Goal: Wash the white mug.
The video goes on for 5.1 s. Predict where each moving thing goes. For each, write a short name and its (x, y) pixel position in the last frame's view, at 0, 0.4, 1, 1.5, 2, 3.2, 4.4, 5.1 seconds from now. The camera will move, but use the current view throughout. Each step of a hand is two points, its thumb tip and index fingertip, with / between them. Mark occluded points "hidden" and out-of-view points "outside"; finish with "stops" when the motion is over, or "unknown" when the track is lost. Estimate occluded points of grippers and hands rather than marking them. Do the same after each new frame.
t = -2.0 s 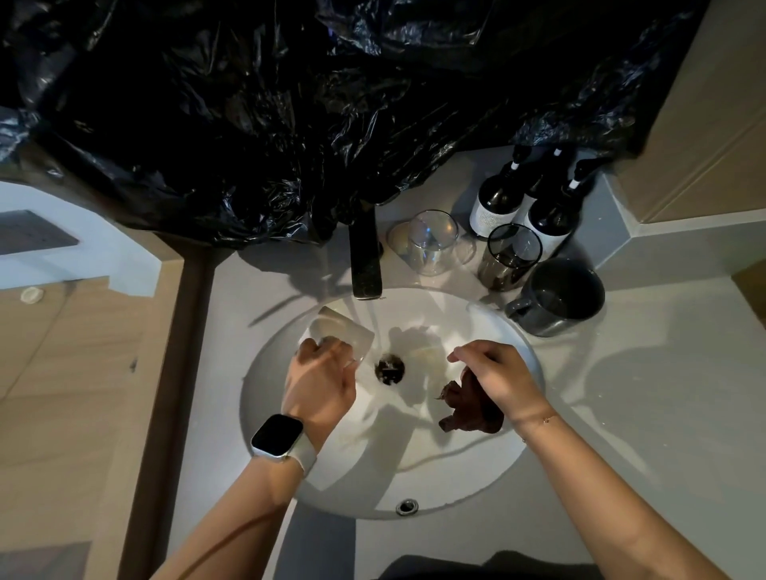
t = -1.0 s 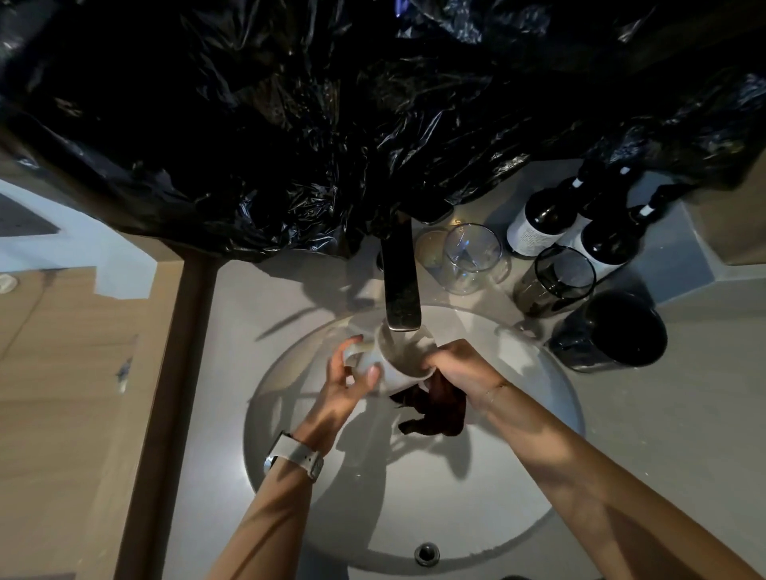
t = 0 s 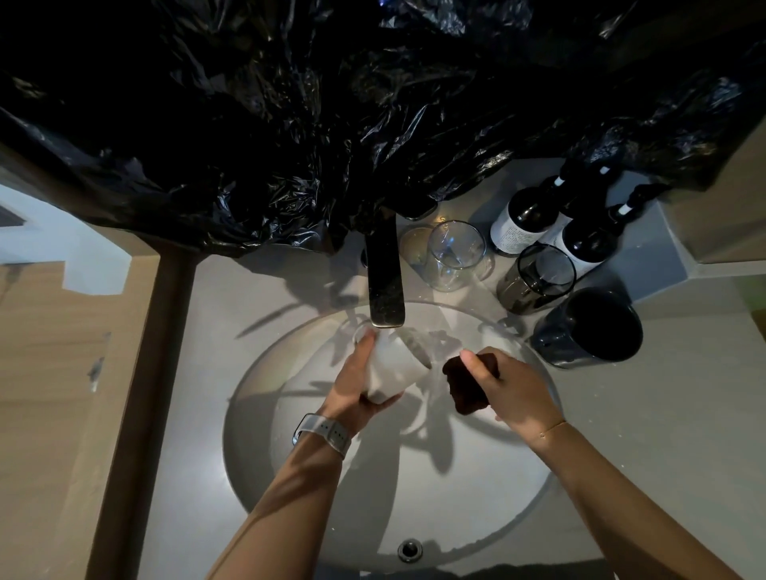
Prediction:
white mug: (395, 362) (383, 381) (392, 371) (394, 378) (382, 364) (384, 363) (374, 374) (379, 385)
dark brown cloth: (468, 383) (431, 355) (390, 395) (445, 339) (387, 374) (400, 366) (396, 384) (387, 392)
left hand: (373, 330)/(390, 343) (365, 346)/(378, 360) (376, 355)/(397, 368) (373, 345)/(385, 357) (373, 348)/(384, 358) (379, 327)/(384, 347) (357, 340)/(368, 359) (362, 344)/(385, 355)
right hand: (463, 353)/(469, 378) (447, 369)/(452, 360) (390, 396)/(369, 379) (451, 319)/(437, 318) (378, 398)/(368, 355) (384, 352)/(373, 351) (376, 355)/(370, 363) (375, 364)/(373, 368)

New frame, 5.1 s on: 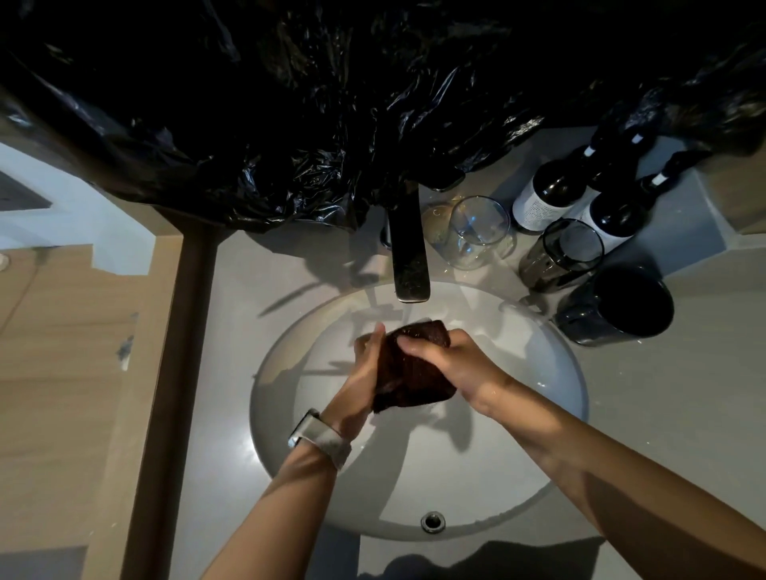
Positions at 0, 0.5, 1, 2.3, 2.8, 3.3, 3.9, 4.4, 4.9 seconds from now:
white mug: (401, 362) (394, 339) (391, 352) (390, 350) (401, 354) (393, 347) (382, 342) (389, 345) (389, 348)
dark brown cloth: (410, 368) (403, 373) (392, 345) (399, 343) (400, 348) (395, 333) (461, 325) (434, 338) (421, 332)
left hand: (384, 321)/(406, 333) (418, 322)/(421, 332) (387, 323)/(416, 338) (376, 311)/(378, 328) (376, 313)/(404, 333) (354, 310)/(386, 343) (352, 324)/(382, 349) (359, 326)/(388, 348) (366, 326)/(389, 362)
right hand: (398, 340)/(396, 345) (393, 374)/(398, 359) (383, 331)/(382, 328) (393, 309)/(389, 324) (389, 327)/(392, 329) (392, 326)/(397, 328) (480, 292)/(474, 307) (432, 315)/(418, 314) (396, 338)/(401, 325)

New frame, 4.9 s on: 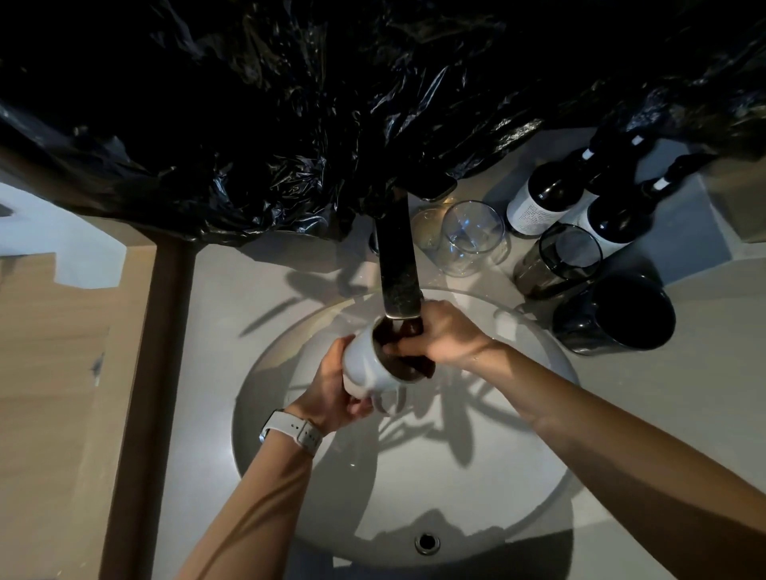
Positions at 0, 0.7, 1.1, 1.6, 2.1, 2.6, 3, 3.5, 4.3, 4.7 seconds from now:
white mug: (379, 360) (383, 365) (379, 368) (382, 364) (394, 358) (383, 348) (408, 365) (387, 363) (394, 376) (394, 370)
dark brown cloth: (413, 344) (402, 335) (423, 380) (418, 360) (418, 345) (470, 350) (492, 378) (438, 342) (423, 340) (429, 329)
left hand: (355, 337)/(380, 375) (361, 340)/(378, 367) (354, 343)/(381, 361) (356, 339)/(382, 358) (425, 398)/(413, 326) (409, 378)/(373, 323) (418, 339)/(423, 341) (376, 324)/(370, 331) (380, 341)/(370, 366) (357, 334)/(378, 340)
right hand: (386, 350)/(392, 337) (391, 349)/(393, 329) (400, 370)/(408, 371) (394, 352)/(407, 357) (398, 355)/(397, 346) (452, 342)/(451, 333) (474, 366)/(470, 357) (411, 332)/(415, 328) (411, 321)/(401, 315) (425, 292)/(410, 306)

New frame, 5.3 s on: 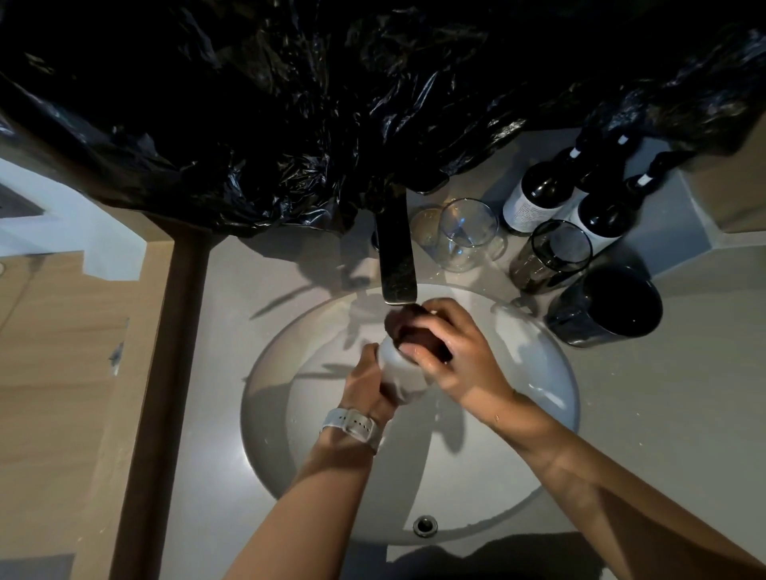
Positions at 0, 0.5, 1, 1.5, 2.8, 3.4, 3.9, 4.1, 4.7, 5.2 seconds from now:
white mug: (403, 365) (390, 349) (377, 367) (379, 356) (385, 342) (388, 341) (386, 343) (386, 348) (398, 387) (420, 395)
dark brown cloth: (418, 332) (424, 323) (396, 340) (392, 334) (430, 355) (451, 250) (457, 233) (455, 239) (491, 396) (539, 432)
black faucet handle: (425, 181) (425, 181) (425, 181) (425, 181) (425, 181) (423, 182) (427, 182) (422, 191) (430, 204) (430, 204)
left hand: (379, 339)/(398, 350) (354, 337)/(367, 348) (348, 351)/(365, 365) (344, 328)/(356, 341) (350, 333)/(372, 335) (396, 351)/(382, 357) (398, 351)/(384, 357) (396, 352)/(381, 362) (370, 366)/(385, 365) (364, 363)/(387, 366)
right hand: (404, 345)/(408, 326) (405, 322)/(406, 309) (388, 350)/(389, 337) (390, 349)/(386, 333) (433, 329)/(424, 341) (429, 250)/(434, 187) (432, 237)/(446, 177) (436, 242)/(437, 180) (480, 375)/(475, 375) (508, 386)/(513, 393)

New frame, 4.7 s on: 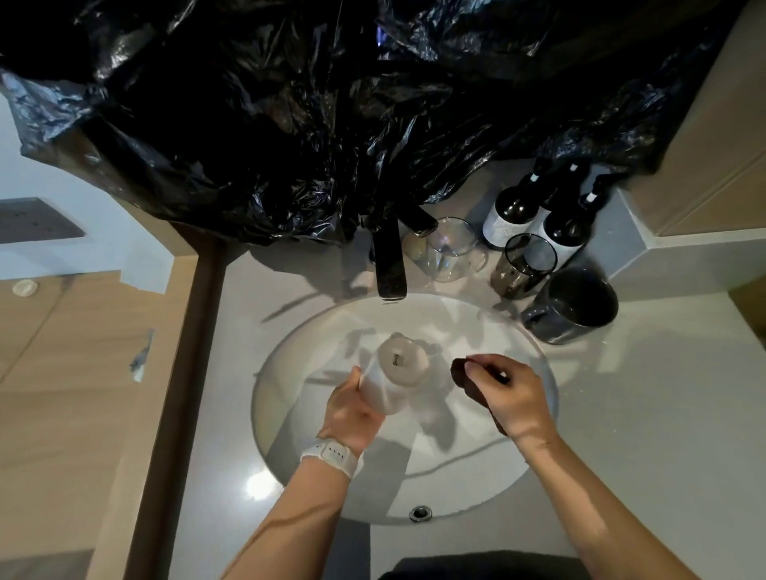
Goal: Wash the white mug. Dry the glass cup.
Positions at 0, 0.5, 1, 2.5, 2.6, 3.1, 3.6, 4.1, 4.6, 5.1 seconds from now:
white mug: (393, 373) (405, 376) (569, 383) (632, 360) stops
dark brown cloth: (475, 383) (518, 412) (683, 405) (481, 360) (463, 367) (462, 349) (474, 342) (473, 356) (456, 390) (399, 384)
left hand: (368, 364)/(382, 363) (363, 359)/(383, 361) (594, 403)/(574, 410) (479, 382)/(466, 388) (455, 380)/(444, 396) (420, 355)/(414, 327) (473, 411)/(444, 341) (421, 373)/(427, 360) (440, 350)/(434, 358) (373, 336)/(389, 347)
right hand: (465, 365)/(460, 363) (489, 371)/(495, 381) (640, 375)/(642, 364) (511, 324)/(514, 322) (505, 323)/(502, 320) (472, 276)/(480, 323) (513, 235)/(490, 285) (552, 299)/(544, 314) (464, 347)/(425, 357) (402, 384)/(403, 355)

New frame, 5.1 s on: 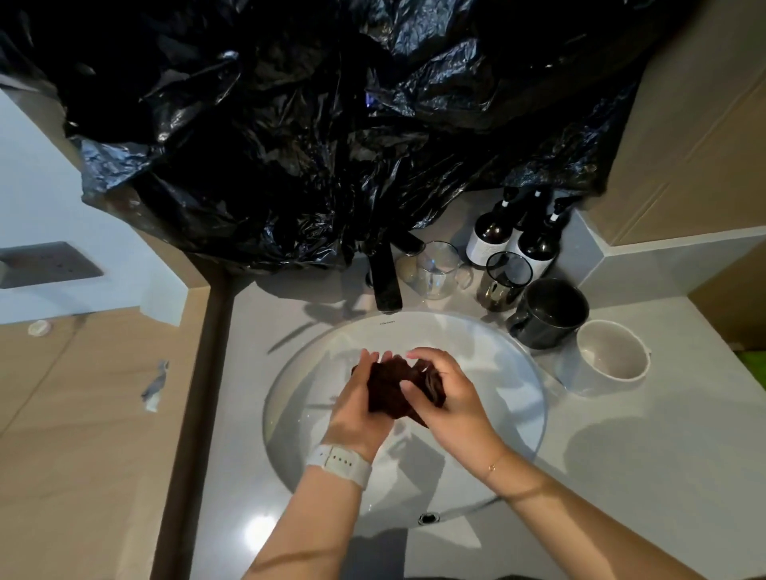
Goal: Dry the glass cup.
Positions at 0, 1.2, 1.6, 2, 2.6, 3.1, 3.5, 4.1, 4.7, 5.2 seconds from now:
dark brown cloth: (400, 387) (408, 414) (417, 392) (427, 417) (424, 429) (423, 388) (424, 373) (428, 374) (423, 411) (437, 374)
left hand: (374, 346)/(388, 356) (407, 406)/(423, 391) (414, 398)/(404, 396) (411, 406)/(406, 406) (411, 420)/(398, 418) (397, 401)/(395, 381) (400, 375)/(411, 366) (367, 344)/(371, 361) (436, 356)/(417, 347) (404, 367)/(392, 352)
right hand: (403, 386)/(402, 359) (421, 394)/(408, 391) (434, 393)/(430, 397) (426, 432)/(429, 419) (418, 445)/(423, 426) (420, 407)/(418, 396) (447, 372)/(443, 374) (483, 335)/(502, 349) (435, 367)/(442, 365) (488, 338)/(488, 347)

